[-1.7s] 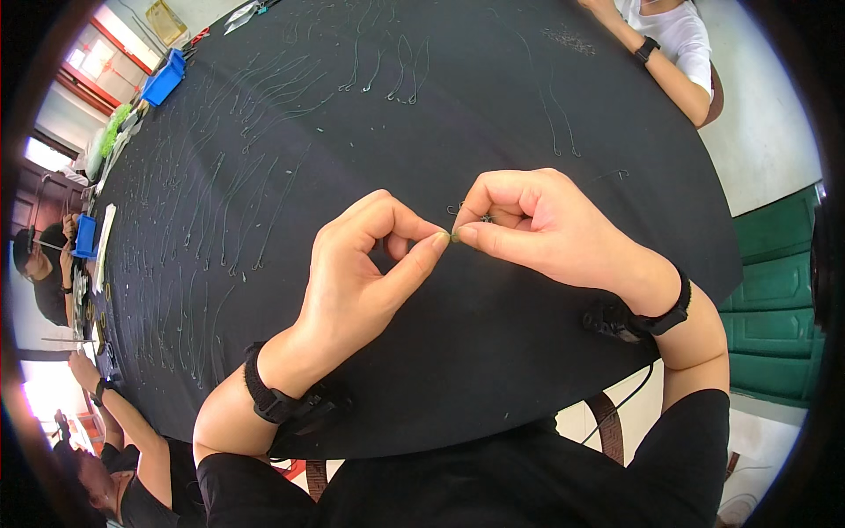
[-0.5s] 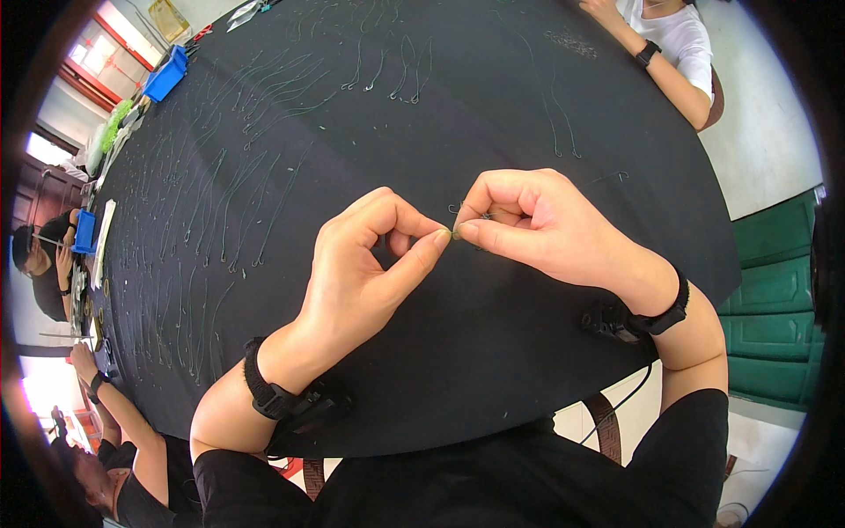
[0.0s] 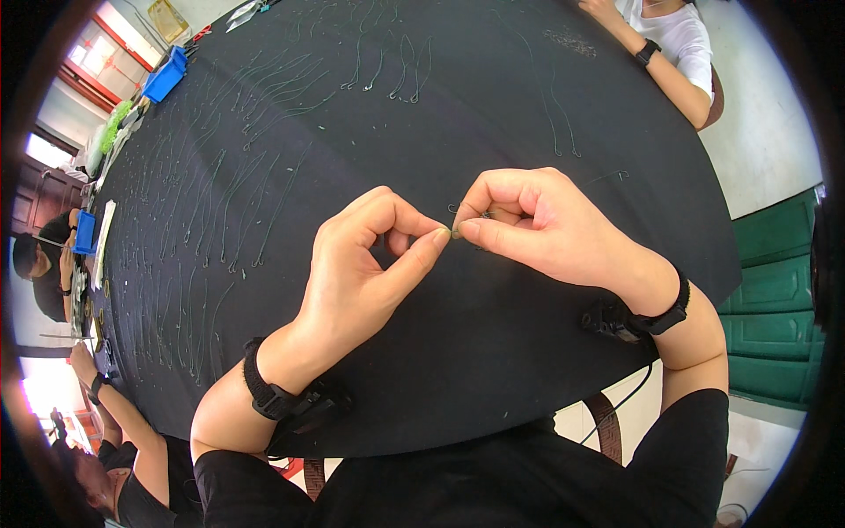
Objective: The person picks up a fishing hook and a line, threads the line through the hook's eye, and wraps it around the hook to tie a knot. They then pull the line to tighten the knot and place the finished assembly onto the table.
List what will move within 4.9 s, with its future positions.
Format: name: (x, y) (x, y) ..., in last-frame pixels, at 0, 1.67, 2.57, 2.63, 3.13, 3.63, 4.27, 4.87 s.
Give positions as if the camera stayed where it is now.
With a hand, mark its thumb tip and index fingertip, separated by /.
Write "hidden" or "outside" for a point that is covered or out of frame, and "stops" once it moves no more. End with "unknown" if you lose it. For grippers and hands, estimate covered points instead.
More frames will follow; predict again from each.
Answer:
green fishing line with hooks: (453, 234) (451, 234) (446, 224) (446, 224) (446, 224) (448, 232) (448, 229) (471, 201)
right hand: (467, 227)/(472, 235) (466, 229)/(471, 236) (471, 224)/(472, 228) (471, 224)/(471, 226) (470, 227)/(469, 225) (469, 235)/(466, 230) (470, 233)/(470, 227) (576, 201)/(573, 193)

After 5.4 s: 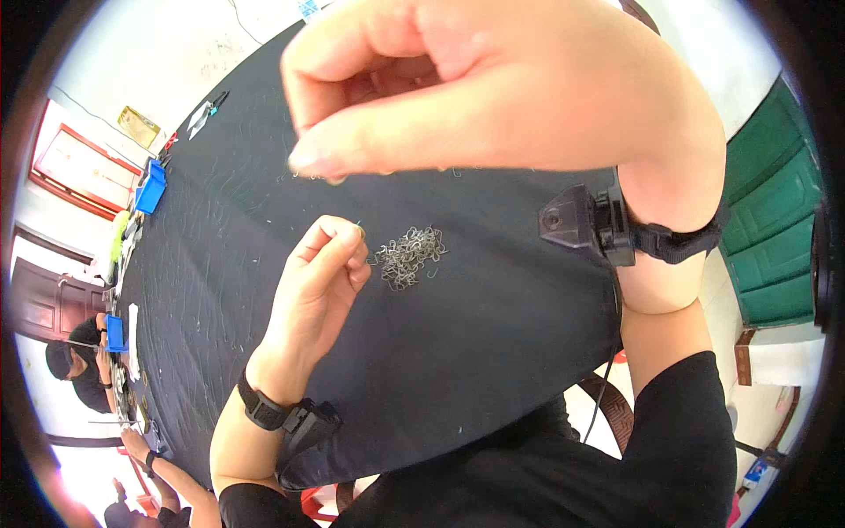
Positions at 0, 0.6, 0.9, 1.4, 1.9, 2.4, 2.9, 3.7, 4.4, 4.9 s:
green fishing line with hooks: (357, 222) (410, 190) (407, 204) (408, 199) (397, 211) (338, 209) (310, 200) (309, 209) (314, 204) (317, 206)
left hand: (349, 226)/(347, 240) (405, 196)/(409, 206) (396, 211)/(396, 220) (398, 203)/(395, 216) (374, 227)/(368, 235) (312, 219)/(307, 225) (287, 211)/(283, 217) (293, 213)/(292, 209) (319, 220)/(306, 210) (314, 220)/(297, 209)
right hand: (343, 143)/(375, 141) (310, 97)/(335, 99) (300, 98)/(324, 100) (297, 107)/(317, 102) (358, 102)/(380, 98) (371, 209)/(326, 167) (341, 194)/(312, 159) (328, 196)/(324, 193) (334, 191)/(331, 188) (338, 196)/(333, 192)

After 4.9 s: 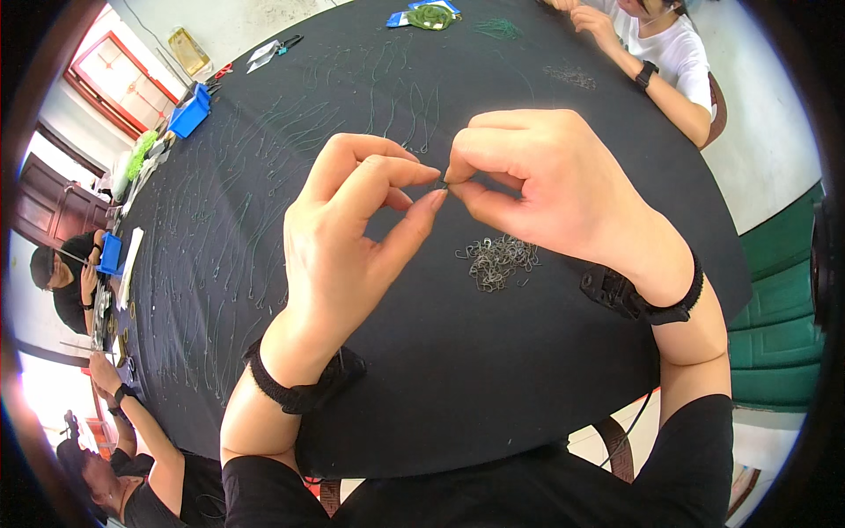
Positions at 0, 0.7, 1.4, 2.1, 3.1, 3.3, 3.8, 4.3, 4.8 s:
green fishing line with hooks: (444, 185) (442, 189) (438, 190) (435, 184) (434, 182) (438, 183) (529, 186) (485, 155) (176, 268)
left hand: (430, 199)/(420, 180) (424, 199)/(424, 183) (429, 205)/(420, 189) (425, 193)/(420, 186) (422, 192)/(421, 189) (428, 194)/(421, 189) (482, 206)/(468, 197) (382, 225)/(375, 212) (138, 288)/(143, 284)
right hand: (471, 182)/(476, 176) (469, 188)/(469, 179) (460, 188)/(469, 182) (460, 184)/(471, 182) (460, 180)/(462, 175) (463, 178)/(469, 174) (571, 171)/(584, 175) (641, 126)/(650, 135) (589, 235)/(595, 234)

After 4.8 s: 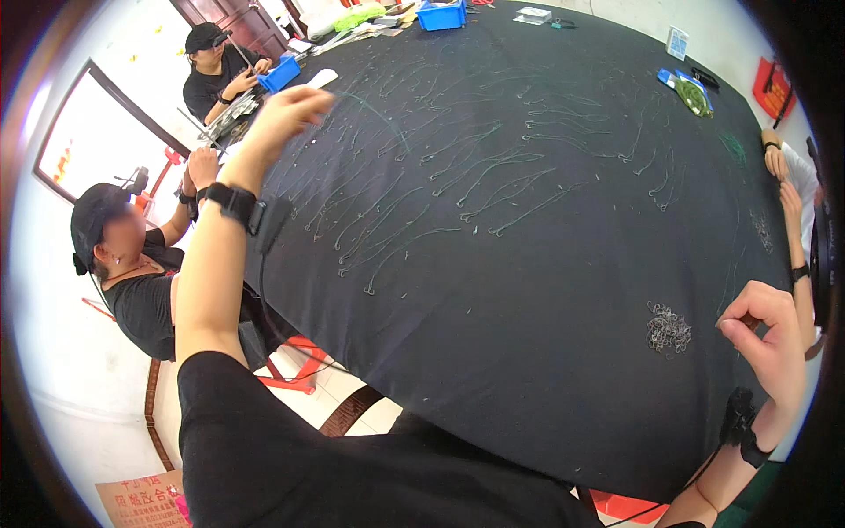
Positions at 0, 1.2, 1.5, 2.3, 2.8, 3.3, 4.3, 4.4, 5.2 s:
green fishing line with hooks: (374, 112) (253, 188) hidden hidden hidden hidden hidden hidden hidden
green fishing line with hook: (725, 288) (725, 288) hidden hidden (665, 278) (622, 342) (647, 276) (645, 276) (639, 267)
left hand: (323, 100)/(327, 102) (238, 168)/(246, 176) (257, 166)/(241, 181) (595, 347)/(604, 332) (630, 316)/(657, 268) (561, 348)/(582, 311) (647, 272)/(642, 279) (644, 269)/(640, 276) (635, 261)/(633, 263)
right hand: (730, 326)/(734, 327) (757, 301)/(755, 292) (762, 290)/(763, 293) (709, 293)/(716, 287) (697, 303)/(701, 299) (702, 353)/(705, 353) (673, 290)/(677, 287) (668, 294)/(671, 290) (650, 292)/(657, 293)

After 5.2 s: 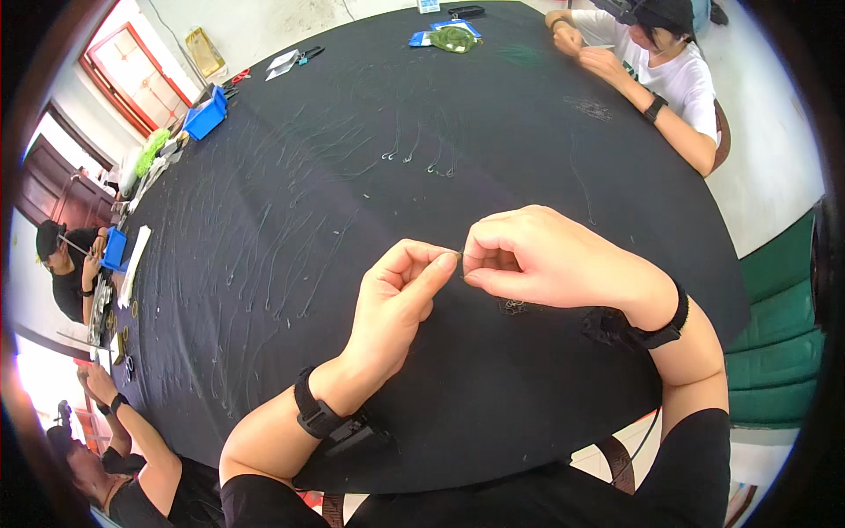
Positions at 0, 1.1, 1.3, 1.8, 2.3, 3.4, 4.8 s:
right hand: (477, 277)/(488, 270) (474, 270)/(484, 259) (473, 259)/(484, 251) (482, 240)/(489, 237) (488, 256)/(492, 250) (478, 266)/(479, 253) (483, 257)/(479, 246)

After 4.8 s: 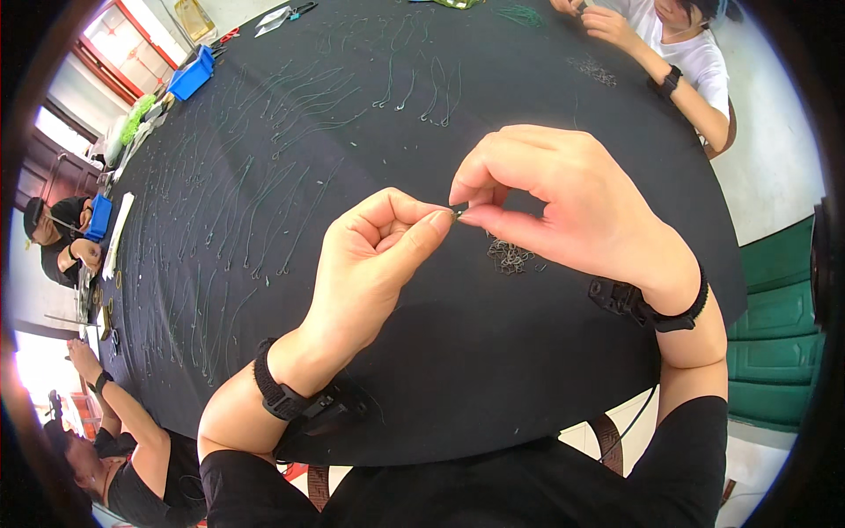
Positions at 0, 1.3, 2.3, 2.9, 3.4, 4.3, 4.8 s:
green fishing line with hook: (457, 211) (421, 226) (456, 240) (461, 203) stops
small metal fishing hook: (458, 211) (423, 182) (449, 210) (457, 216) (463, 218) (455, 221) (463, 224)
left hand: (442, 218)/(442, 223) (404, 182)/(408, 187) (439, 208)/(437, 213) (445, 217)/(441, 221) (450, 220)/(449, 218) (444, 221)/(441, 224) (447, 222)/(451, 216)
right hand: (481, 207)/(478, 193) (427, 265)/(431, 289) (494, 164)/(485, 144) (481, 183)/(483, 181) (479, 199)/(485, 196) (487, 203)/(501, 199) (486, 205)/(494, 203)

